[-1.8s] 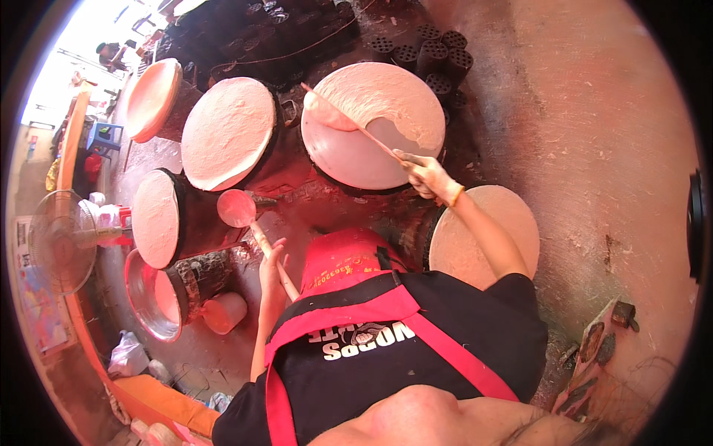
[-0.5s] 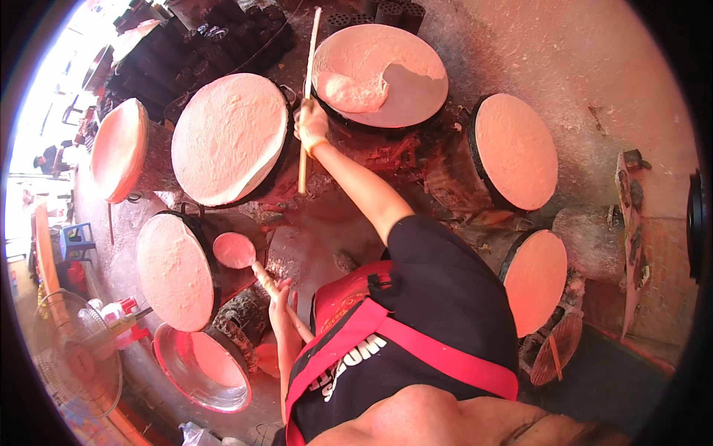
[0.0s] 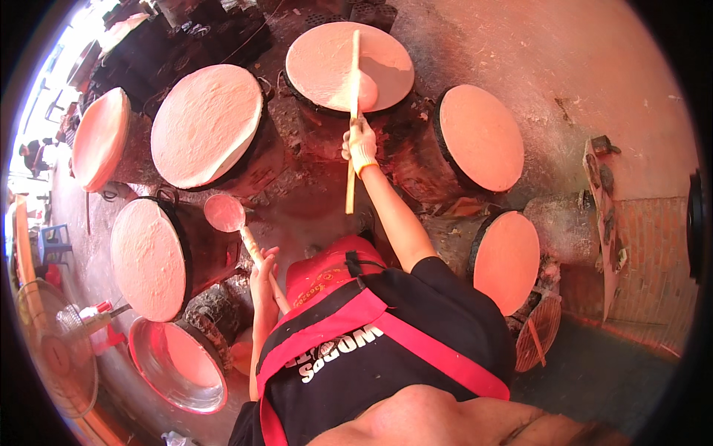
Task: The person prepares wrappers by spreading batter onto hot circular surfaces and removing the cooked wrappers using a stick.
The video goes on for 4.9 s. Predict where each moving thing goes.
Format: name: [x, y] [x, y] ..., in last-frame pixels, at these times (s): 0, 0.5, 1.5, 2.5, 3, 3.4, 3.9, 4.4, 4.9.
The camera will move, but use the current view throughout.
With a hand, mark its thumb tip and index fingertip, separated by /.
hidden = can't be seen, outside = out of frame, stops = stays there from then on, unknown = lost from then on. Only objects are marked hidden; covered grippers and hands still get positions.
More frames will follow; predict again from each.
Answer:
long flat wooden stick: [354, 114] [383, 118] [388, 109] [398, 111] [391, 126] [342, 155] [216, 177] [146, 73] [112, 21]
ladle with pale handle: [248, 240] [286, 217] [326, 172] [343, 106] [318, 137] [266, 236] [218, 290] [206, 271] [146, 260]
round thin cooked wrapper: [206, 125] [206, 125] [206, 125] [206, 125] [206, 125] [206, 125] [200, 125] [169, 91] [101, 80]
left hand: [271, 257]/[267, 249] [306, 235]/[305, 230] [338, 185]/[338, 185] [354, 115]/[352, 117] [325, 143]/[325, 145] [275, 237]/[273, 242] [225, 293]/[228, 287] [207, 276]/[210, 267] [148, 262]/[152, 252]
right hand: [352, 118]/[350, 114] [382, 123]/[378, 123] [388, 109]/[383, 103] [405, 128]/[402, 121] [399, 134]/[394, 131] [360, 176]/[363, 158] [237, 151]/[232, 147] [173, 61]/[179, 57] [87, 32]/[88, 35]

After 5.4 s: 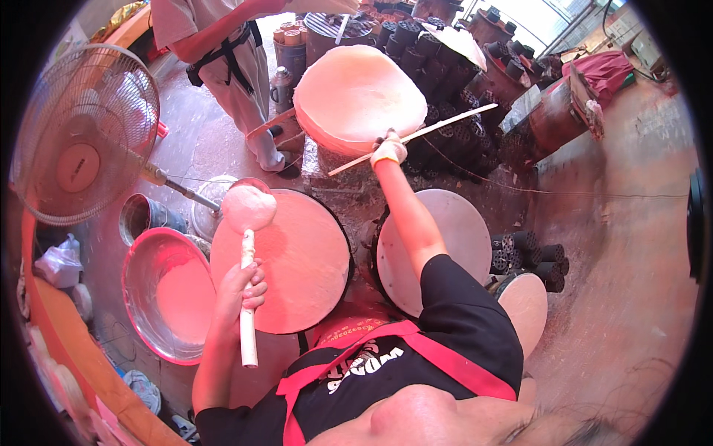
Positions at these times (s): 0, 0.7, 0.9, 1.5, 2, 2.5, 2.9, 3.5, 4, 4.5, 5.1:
long flat wooden stick: [412, 136] [483, 284] [509, 291] [470, 282] [451, 270] [446, 275] [457, 279] [457, 278] [459, 278] [460, 305] [405, 308]
ladle with pale handle: [247, 256] [428, 251] [480, 270] [472, 233] [400, 306] [376, 331] [359, 353] [347, 379] [347, 391] [350, 381] [301, 375]
left hand: [252, 264]/[258, 262] [425, 268]/[418, 257] [473, 281]/[473, 269] [477, 241]/[469, 235] [401, 310]/[399, 317] [384, 342]/[379, 344] [370, 358]/[370, 362] [358, 380]/[359, 380] [358, 392]/[360, 392] [359, 387]/[364, 387] [308, 389]/[308, 390]
right hand: [394, 128]/[390, 134] [489, 310]/[494, 291] [505, 323]/[510, 305] [468, 296]/[472, 283] [451, 277]/[453, 268] [443, 285]/[444, 274] [457, 290]/[459, 276] [468, 286]/[461, 273] [478, 285]/[468, 276] [476, 315]/[469, 304] [399, 326]/[396, 312]

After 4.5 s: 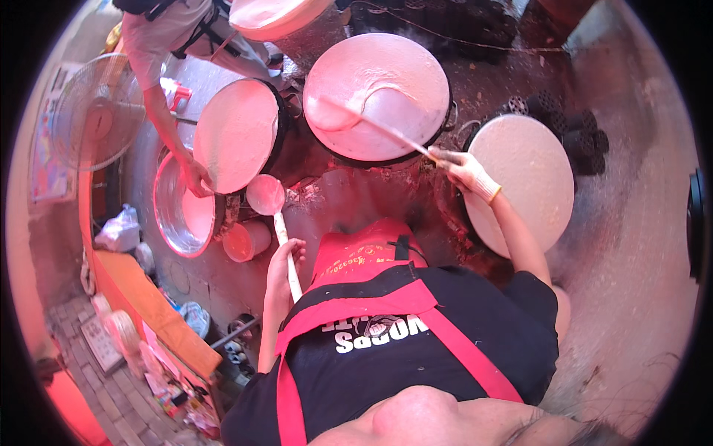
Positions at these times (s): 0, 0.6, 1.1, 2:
long flat wooden stick: [412, 144] [342, 151] [359, 163] [409, 171]
ladle with pale handle: [281, 230] [241, 224] [235, 243] [289, 221]
left hand: [292, 240]/[298, 241] [247, 240]/[249, 243] [242, 259]/[244, 262] [296, 236]/[302, 229]
right hand: [436, 156]/[430, 147] [336, 171]/[341, 160] [358, 161]/[361, 155] [408, 185]/[408, 176]

